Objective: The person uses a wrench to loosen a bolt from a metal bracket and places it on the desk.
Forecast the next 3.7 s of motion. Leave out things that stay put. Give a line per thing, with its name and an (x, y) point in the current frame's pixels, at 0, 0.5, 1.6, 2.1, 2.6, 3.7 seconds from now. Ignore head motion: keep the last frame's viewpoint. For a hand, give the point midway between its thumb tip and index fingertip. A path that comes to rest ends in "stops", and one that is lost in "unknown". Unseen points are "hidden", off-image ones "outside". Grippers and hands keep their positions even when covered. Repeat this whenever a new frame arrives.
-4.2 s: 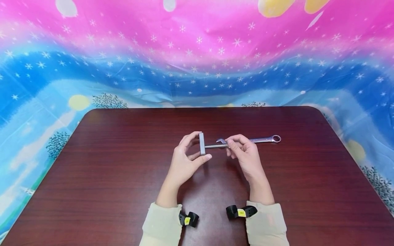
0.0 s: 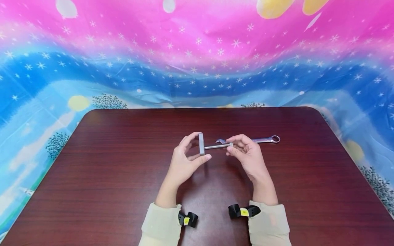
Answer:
gray metal bracket plate: (201, 143) (202, 144) (190, 133) (176, 130) (171, 131) (178, 135)
long silver hex bolt: (219, 146) (219, 146) (219, 137) (212, 134) (203, 134) (196, 138)
left hand: (208, 145) (208, 145) (196, 134) (181, 131) (175, 131) (180, 134)
right hand: (230, 145) (230, 144) (229, 135) (222, 131) (211, 131) (205, 135)

